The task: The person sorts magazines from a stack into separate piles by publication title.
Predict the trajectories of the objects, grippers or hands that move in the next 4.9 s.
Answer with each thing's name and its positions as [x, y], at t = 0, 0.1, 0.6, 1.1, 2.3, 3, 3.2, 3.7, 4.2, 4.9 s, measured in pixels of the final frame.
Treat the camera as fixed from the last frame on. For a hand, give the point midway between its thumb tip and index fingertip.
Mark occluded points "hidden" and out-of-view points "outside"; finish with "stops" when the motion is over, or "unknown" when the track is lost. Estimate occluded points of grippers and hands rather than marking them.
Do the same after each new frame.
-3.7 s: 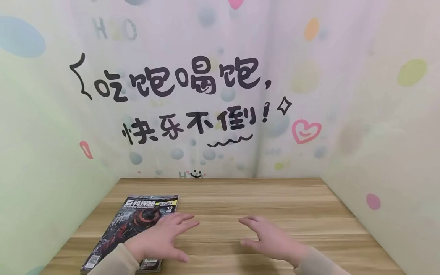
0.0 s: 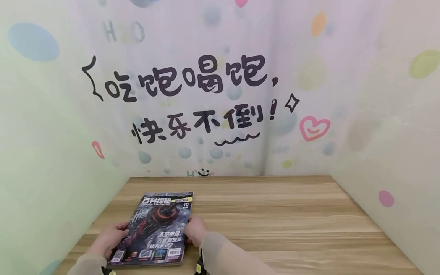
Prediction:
stack of magazines: [155, 228] [159, 228] [178, 226] [203, 224] [236, 220] [243, 219] stops
dark science magazine: [155, 227] [159, 227] [178, 225] [203, 222] [236, 219] [242, 219] stops
right hand: [185, 225] [188, 224] [207, 222] [230, 218] [262, 216] [268, 216] [268, 217] [268, 219] [272, 219] [268, 220]

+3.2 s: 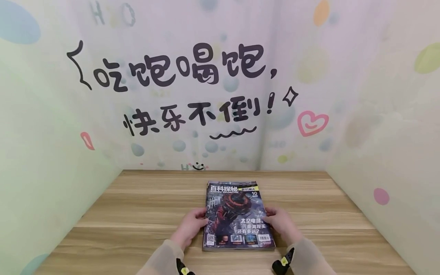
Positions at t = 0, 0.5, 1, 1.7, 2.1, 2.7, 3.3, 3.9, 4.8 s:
dark science magazine: [236, 215] [237, 215] [238, 214] [236, 215] [237, 212] [234, 209] [234, 210] [234, 212] [251, 206]
left hand: [208, 214] [208, 217] [208, 220] [211, 219] [211, 216] [208, 217] [207, 216] [207, 218] [223, 211]
right hand: [263, 214] [263, 216] [266, 216] [262, 217] [261, 218] [261, 213] [259, 215] [259, 216] [278, 211]

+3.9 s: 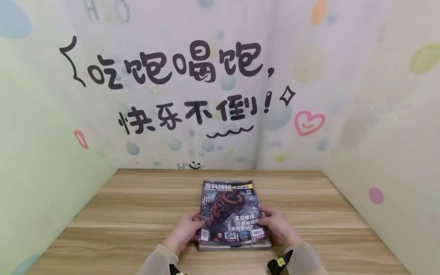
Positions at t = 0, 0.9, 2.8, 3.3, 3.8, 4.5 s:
dark science magazine: [231, 211] [248, 205] [296, 205] stops
left hand: [203, 217] [220, 211] [274, 208] unknown
right hand: [257, 216] [275, 210] [324, 209] unknown

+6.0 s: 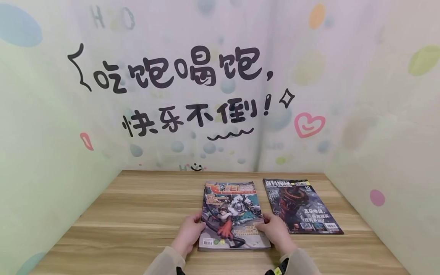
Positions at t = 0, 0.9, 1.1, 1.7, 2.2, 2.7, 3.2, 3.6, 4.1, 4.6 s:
colorful comic magazine with orange title: [233, 214] [233, 213] [232, 213] [233, 210] [232, 212] [233, 213] [233, 213] [225, 209] [204, 204] [183, 205]
left hand: [204, 217] [205, 216] [206, 217] [204, 218] [204, 216] [205, 217] [204, 217] [196, 215] [174, 210] [154, 211]
right hand: [258, 219] [259, 220] [259, 220] [259, 215] [259, 216] [260, 217] [260, 217] [253, 212] [232, 205] [210, 206]

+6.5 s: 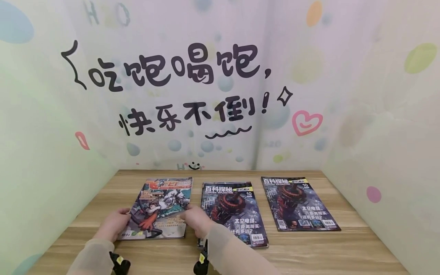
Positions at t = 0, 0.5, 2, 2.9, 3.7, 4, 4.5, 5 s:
left hand: [130, 212] [153, 205] [207, 213] [204, 219] stops
right hand: [184, 210] [194, 207] [251, 209] [254, 216] [255, 217] [255, 216] [255, 215] [256, 211]

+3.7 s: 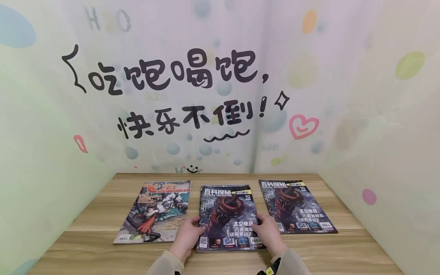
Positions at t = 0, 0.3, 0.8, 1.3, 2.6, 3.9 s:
dark science magazine: [230, 217] [230, 216] [231, 214] [229, 213] [229, 215] [247, 209]
left hand: [201, 221] [202, 218] [202, 220] [201, 220] [201, 219] [219, 214]
right hand: [253, 219] [254, 219] [253, 218] [254, 214] [255, 216] [274, 211]

